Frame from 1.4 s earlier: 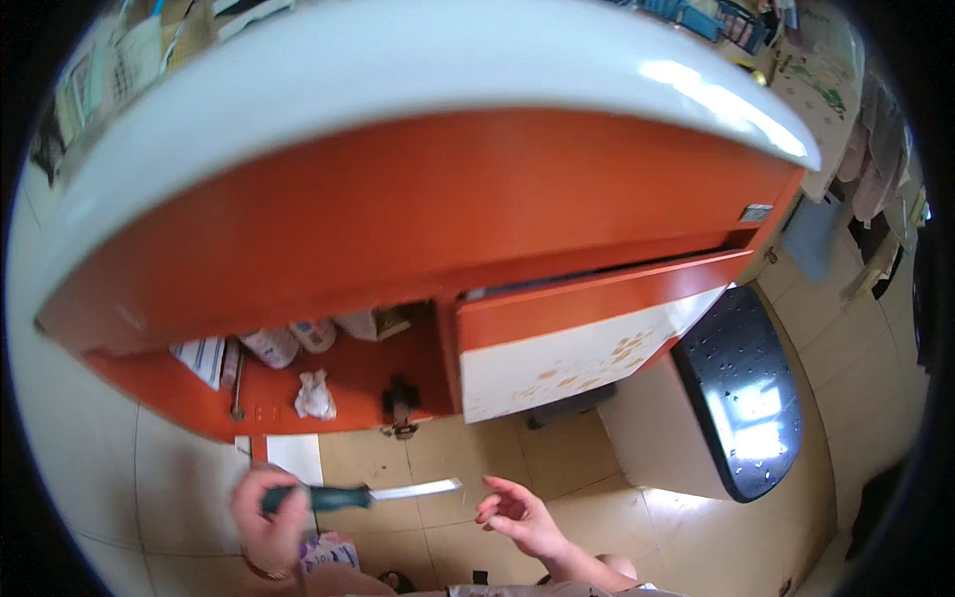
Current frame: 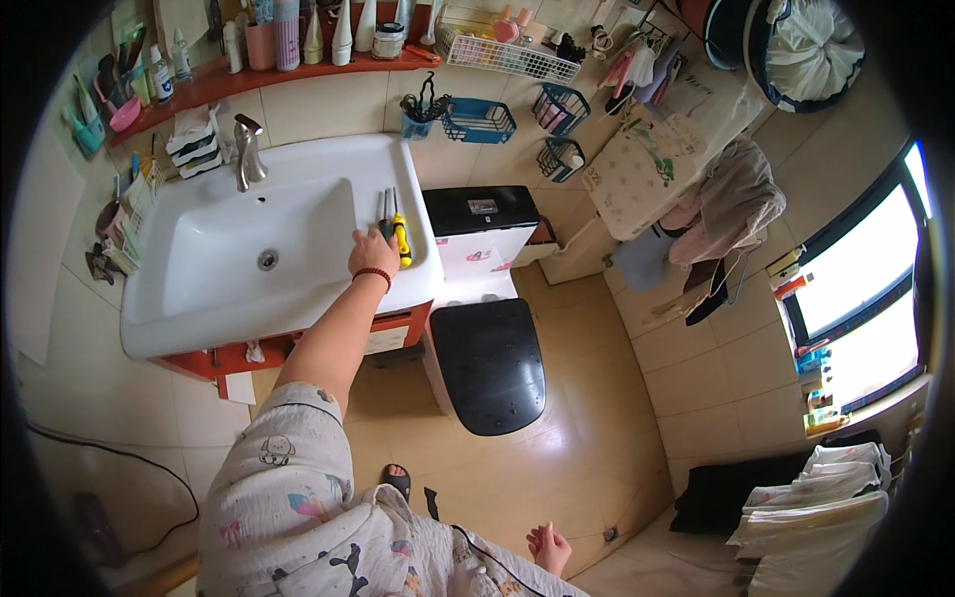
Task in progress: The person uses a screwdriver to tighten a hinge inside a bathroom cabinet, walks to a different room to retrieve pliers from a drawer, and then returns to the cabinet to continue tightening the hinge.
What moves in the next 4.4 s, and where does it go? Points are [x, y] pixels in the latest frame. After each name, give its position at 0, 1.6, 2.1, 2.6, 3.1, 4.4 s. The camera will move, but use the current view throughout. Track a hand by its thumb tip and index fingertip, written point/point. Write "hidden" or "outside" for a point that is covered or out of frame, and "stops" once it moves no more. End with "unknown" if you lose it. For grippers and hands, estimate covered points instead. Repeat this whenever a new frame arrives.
yellow and black screwdriver: [400, 233] [253, 351] [258, 356] [261, 354] [264, 355] [283, 340]
left hand: [396, 236]/[379, 247] [251, 351]/[247, 348] [254, 355]/[250, 351] [259, 353]/[254, 349] [259, 355]/[261, 351] [278, 344]/[282, 337]
right hand: [547, 526]/[538, 531] [300, 372]/[299, 364] [299, 369]/[298, 363] [298, 370]/[297, 363] [299, 370]/[296, 363] [284, 348]/[290, 338]

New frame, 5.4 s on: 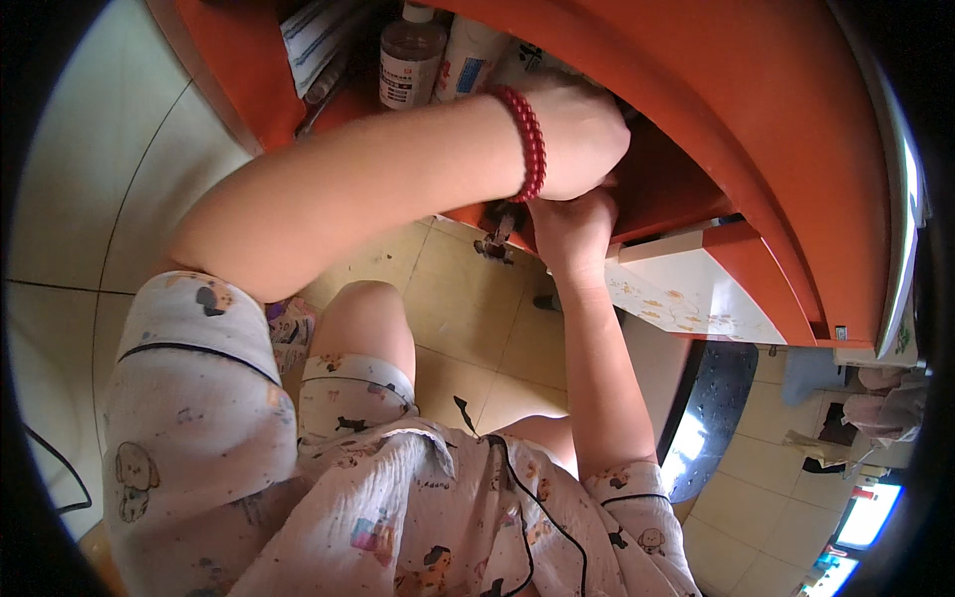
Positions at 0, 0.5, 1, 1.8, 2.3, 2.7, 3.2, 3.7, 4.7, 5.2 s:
yellow and black screwdriver: hidden hidden hidden hidden hidden [561, 119] [558, 118] [559, 126] [546, 149] [573, 174]
left hand: [577, 158]/[571, 145] [582, 159]/[558, 142] [602, 182]/[579, 152] [589, 164]/[561, 139] [560, 135]/[533, 124] [564, 125]/[578, 99] [549, 127]/[564, 104] [551, 134]/[566, 110] [550, 139]/[575, 117] [566, 171]/[595, 162]
right hand: [529, 180]/[539, 178] [524, 174]/[537, 167] [516, 190]/[536, 164] [514, 178]/[532, 159] [507, 166]/[512, 144] [517, 158]/[529, 137] [510, 155]/[524, 139] [507, 158]/[521, 141] [511, 161]/[525, 139] [521, 178]/[535, 159]

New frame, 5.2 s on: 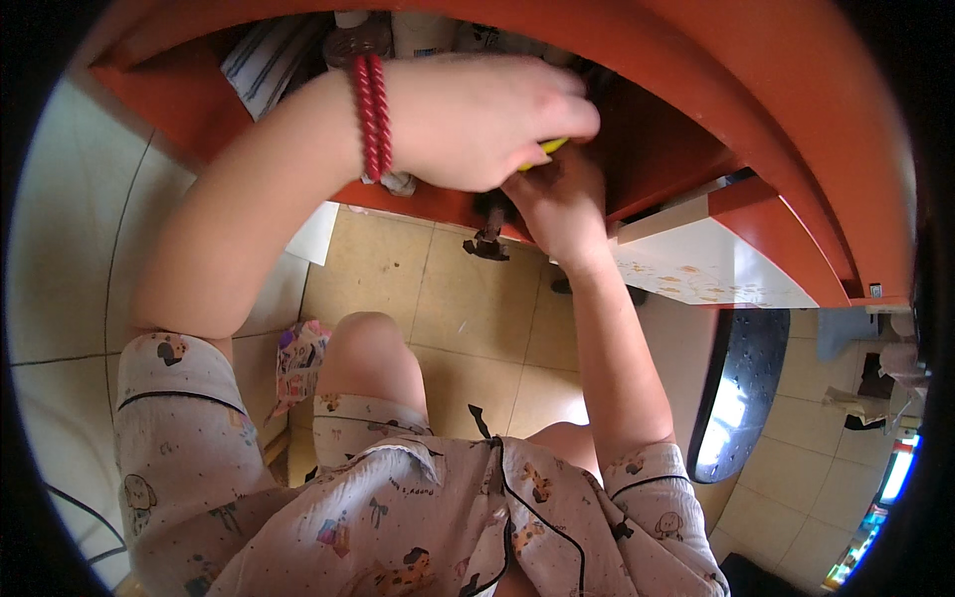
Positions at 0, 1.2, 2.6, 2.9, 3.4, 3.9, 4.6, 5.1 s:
yellow and black screwdriver: [546, 151] [545, 129] [554, 127] hidden hidden hidden hidden hidden
left hand: [536, 149]/[570, 133] [541, 142]/[550, 116] [575, 147]/[562, 100] [557, 114]/[536, 80] [549, 130]/[549, 100] [559, 139]/[576, 104] [544, 105]/[527, 80] [602, 137]/[569, 92]
right hand: [495, 165]/[509, 141] [498, 164]/[505, 150] [488, 146]/[513, 130] [487, 145]/[506, 134] [490, 151]/[511, 139] [498, 144]/[515, 141] [492, 151]/[505, 129] [507, 153]/[521, 126]

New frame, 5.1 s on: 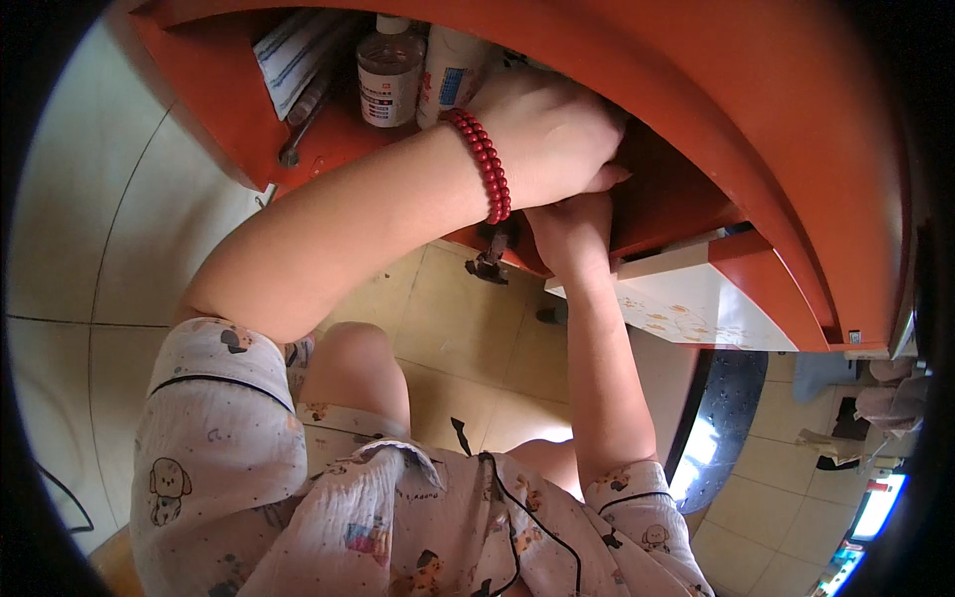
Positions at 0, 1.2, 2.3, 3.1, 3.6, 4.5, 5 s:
yellow and black screwdriver: hidden [513, 181] [546, 174] hidden hidden [461, 113] [427, 111]
left hand: [615, 179]/[589, 132] [583, 177]/[563, 148] [591, 142]/[558, 106] [566, 131]/[527, 103] [556, 119]/[514, 94] [484, 63]/[456, 50] [416, 54]/[410, 57]
right hand: [519, 182]/[536, 157] [521, 183]/[535, 152] [533, 186]/[548, 165] [524, 167]/[544, 148] [503, 189]/[517, 159] [493, 275]/[490, 266] [491, 288]/[497, 272]

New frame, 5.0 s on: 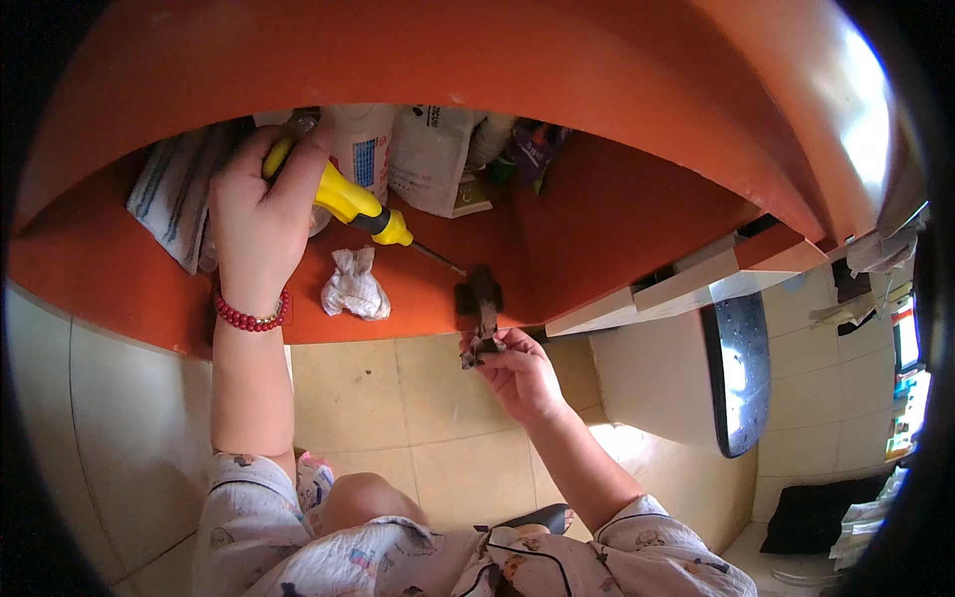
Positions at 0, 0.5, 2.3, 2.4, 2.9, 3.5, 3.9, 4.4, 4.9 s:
yellow and black screwdriver: [355, 206] [464, 206] [575, 238] [618, 207] [584, 257] [564, 239] [552, 241] [516, 181] [506, 213]
left hand: [318, 140]/[310, 145] [470, 136]/[442, 136] [603, 196]/[599, 182] [630, 214]/[618, 203] [631, 251]/[650, 206] [590, 214]/[575, 174] [568, 240]/[594, 211] [523, 203]/[538, 184] [511, 204]/[534, 183]
right hand: [491, 357]/[490, 339] [490, 353]/[490, 333] [508, 349]/[525, 329] [517, 283]/[562, 245] [544, 309]/[566, 263] [496, 289]/[432, 253] [538, 249]/[520, 214] [520, 236]/[511, 204] [516, 253]/[500, 213]

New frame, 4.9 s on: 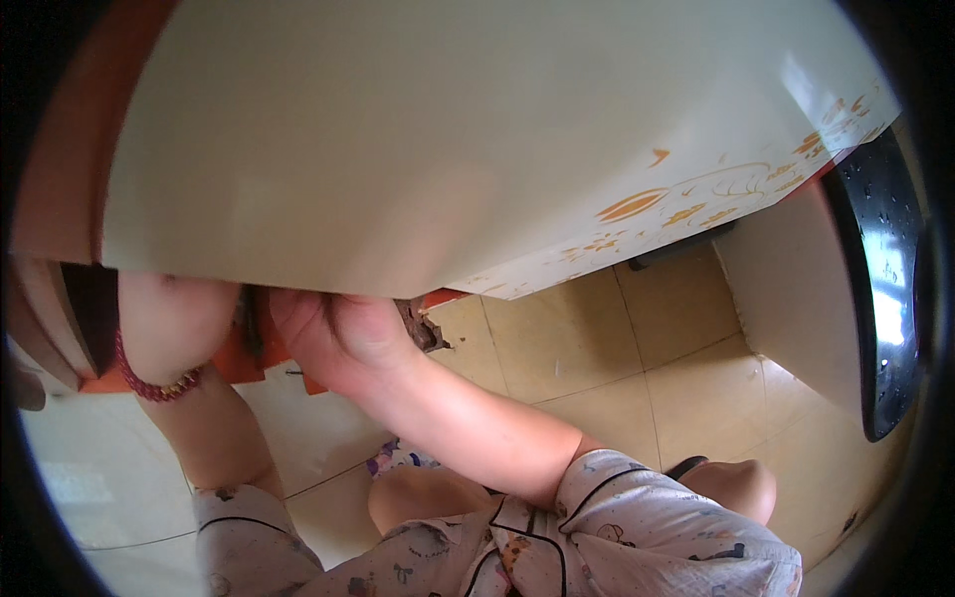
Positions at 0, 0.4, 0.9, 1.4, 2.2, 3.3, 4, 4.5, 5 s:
yellow and black screwdriver: [245, 238] [265, 253] [282, 238] [301, 221] [313, 216] [237, 291] [268, 289] [273, 300] [277, 279]
left hand: [229, 238]/[231, 202] [211, 183]/[208, 108] [214, 188]/[220, 145] [206, 189]/[205, 108] [215, 160]/[224, 132] [123, 259]/[151, 247] [183, 255]/[212, 220] [164, 267]/[175, 228] [216, 244]/[239, 205]
right hand: [326, 244]/[301, 209] [322, 237]/[316, 209] [304, 310]/[297, 266] [375, 444]/[361, 439] [426, 410]/[418, 409] [710, 391]/[713, 386] [704, 408]/[705, 400] [697, 408]/[698, 402] [688, 382]/[688, 378]

